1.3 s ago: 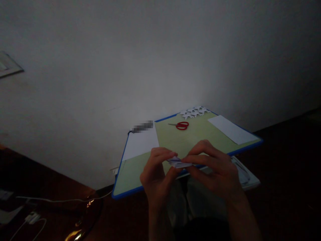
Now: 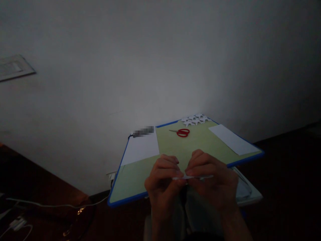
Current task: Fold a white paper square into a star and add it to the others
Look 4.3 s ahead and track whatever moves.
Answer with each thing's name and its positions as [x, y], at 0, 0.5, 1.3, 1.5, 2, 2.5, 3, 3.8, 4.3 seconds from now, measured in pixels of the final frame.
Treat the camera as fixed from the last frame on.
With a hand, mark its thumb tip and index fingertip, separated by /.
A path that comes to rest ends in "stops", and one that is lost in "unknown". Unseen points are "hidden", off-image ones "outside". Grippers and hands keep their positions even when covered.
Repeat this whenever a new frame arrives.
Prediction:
folded white paper: [192, 177] [191, 176] [191, 174] [188, 173] [185, 166] [185, 164] [186, 163] [186, 164] [186, 157]
left hand: [187, 180]/[183, 179] [187, 180]/[183, 179] [189, 179]/[185, 174] [182, 174]/[180, 172] [177, 164]/[176, 167] [178, 164]/[178, 164] [178, 162]/[178, 165] [180, 165]/[181, 167] [177, 160]/[180, 158]
right hand: [187, 177]/[188, 178] [190, 175]/[192, 178] [189, 172]/[192, 174] [186, 173]/[190, 173] [185, 169]/[188, 173] [185, 162]/[187, 165] [184, 162]/[186, 160] [180, 164]/[181, 164] [191, 152]/[192, 156]

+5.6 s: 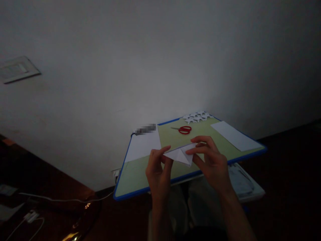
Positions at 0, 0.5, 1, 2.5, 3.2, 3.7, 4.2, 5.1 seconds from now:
folded white paper: [182, 154] [180, 150] [175, 147] [187, 173] [191, 179] [191, 173] [191, 167] [192, 162]
left hand: [173, 155]/[169, 149] [168, 159]/[170, 149] [170, 151]/[167, 146] [189, 167]/[184, 161] [196, 174]/[191, 164] [193, 170]/[193, 165] [197, 169]/[195, 159] [195, 166]/[191, 151]
right hand: [189, 154]/[187, 154] [193, 153]/[187, 155] [185, 161]/[183, 148] [192, 169]/[189, 170] [195, 176]/[194, 177] [195, 170]/[193, 170] [193, 160]/[195, 163] [193, 153]/[195, 157]

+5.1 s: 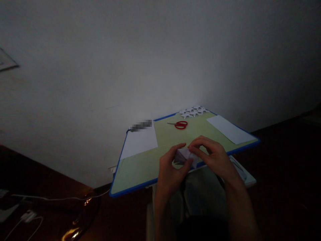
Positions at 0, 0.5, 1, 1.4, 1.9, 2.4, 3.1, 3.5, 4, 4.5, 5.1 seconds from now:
left hand: [191, 160]/[186, 146] [191, 158]/[188, 151] [191, 160]/[186, 147] [189, 156]/[188, 151] [190, 158]/[187, 155] [189, 156]/[188, 155] [188, 156]/[188, 157] [187, 157]/[187, 157] [191, 159]/[189, 157] [188, 157]/[184, 152] [187, 157]/[184, 153]
right hand: [189, 148]/[190, 151] [191, 148]/[193, 151] [191, 146]/[192, 149] [191, 146]/[192, 149] [189, 148]/[190, 151] [187, 149]/[186, 151] [188, 155]/[182, 152] [189, 149]/[184, 149] [189, 150]/[189, 151] stops

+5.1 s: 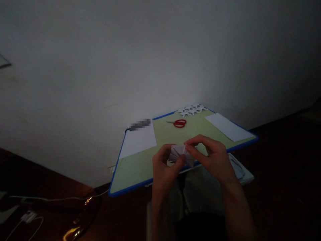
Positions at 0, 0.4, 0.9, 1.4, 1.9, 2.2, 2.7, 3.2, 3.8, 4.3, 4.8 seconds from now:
folded white paper: [182, 154] [183, 157] [183, 154] [186, 157] [187, 166] [187, 169] [182, 163] [181, 156] [185, 152] stops
left hand: [186, 155]/[182, 152] [185, 156]/[184, 154] [185, 155]/[184, 155] [186, 159]/[190, 158] [188, 169]/[191, 169] [187, 172]/[189, 172] [183, 164]/[185, 164] [183, 152]/[181, 155] [181, 152]/[181, 158] [181, 151]/[182, 157] [179, 149]/[182, 156]
right hand: [186, 147]/[186, 147] [186, 148]/[186, 151] [188, 150]/[185, 148] [189, 156]/[186, 154] [194, 165]/[186, 162] [194, 168]/[185, 164] [189, 160]/[186, 159] [188, 157]/[184, 146] [189, 148]/[186, 140] [184, 154]/[181, 136] [189, 148]/[185, 144]

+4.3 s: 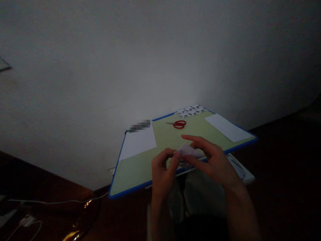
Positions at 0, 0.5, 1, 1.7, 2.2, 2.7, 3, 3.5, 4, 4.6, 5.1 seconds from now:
folded white paper: [186, 153] [185, 154] [181, 155] [180, 155] [184, 159] [187, 162] [188, 164] [186, 159] stops
left hand: [180, 153]/[182, 159] [179, 150]/[182, 157] [190, 157]/[187, 157] [188, 155]/[186, 156] [190, 162]/[189, 151] [190, 166]/[190, 155] [192, 167]/[190, 156] [190, 156]/[191, 155] [191, 157]/[188, 155] stops
right hand: [184, 156]/[181, 138] [188, 149]/[185, 145] [188, 151]/[181, 143] [188, 152]/[180, 145] [192, 156]/[193, 158] [195, 161]/[192, 164] [196, 162]/[194, 166] [195, 155]/[191, 161] [192, 153]/[188, 147] [190, 154]/[186, 150] [188, 154]/[187, 151]

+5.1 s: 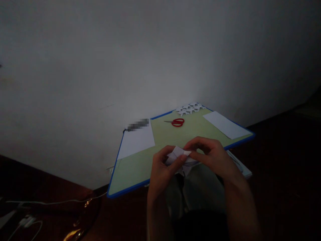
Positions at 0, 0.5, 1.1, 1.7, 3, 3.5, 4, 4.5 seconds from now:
folded white paper: [182, 159] [181, 159] [183, 158] [182, 153] [174, 147] [174, 147] [174, 150] [177, 149]
left hand: [188, 156]/[184, 155] [184, 154]/[183, 152] [187, 157]/[185, 152] [186, 154]/[180, 144] [176, 150]/[166, 139] [178, 151]/[165, 139] [177, 152]/[167, 143] [177, 148]/[173, 142]
right hand: [185, 152]/[184, 150] [184, 150]/[184, 151] [184, 148]/[184, 150] [186, 144]/[186, 146] [183, 145]/[175, 147] [185, 145]/[176, 148] [184, 149]/[174, 154] [186, 146]/[181, 149]

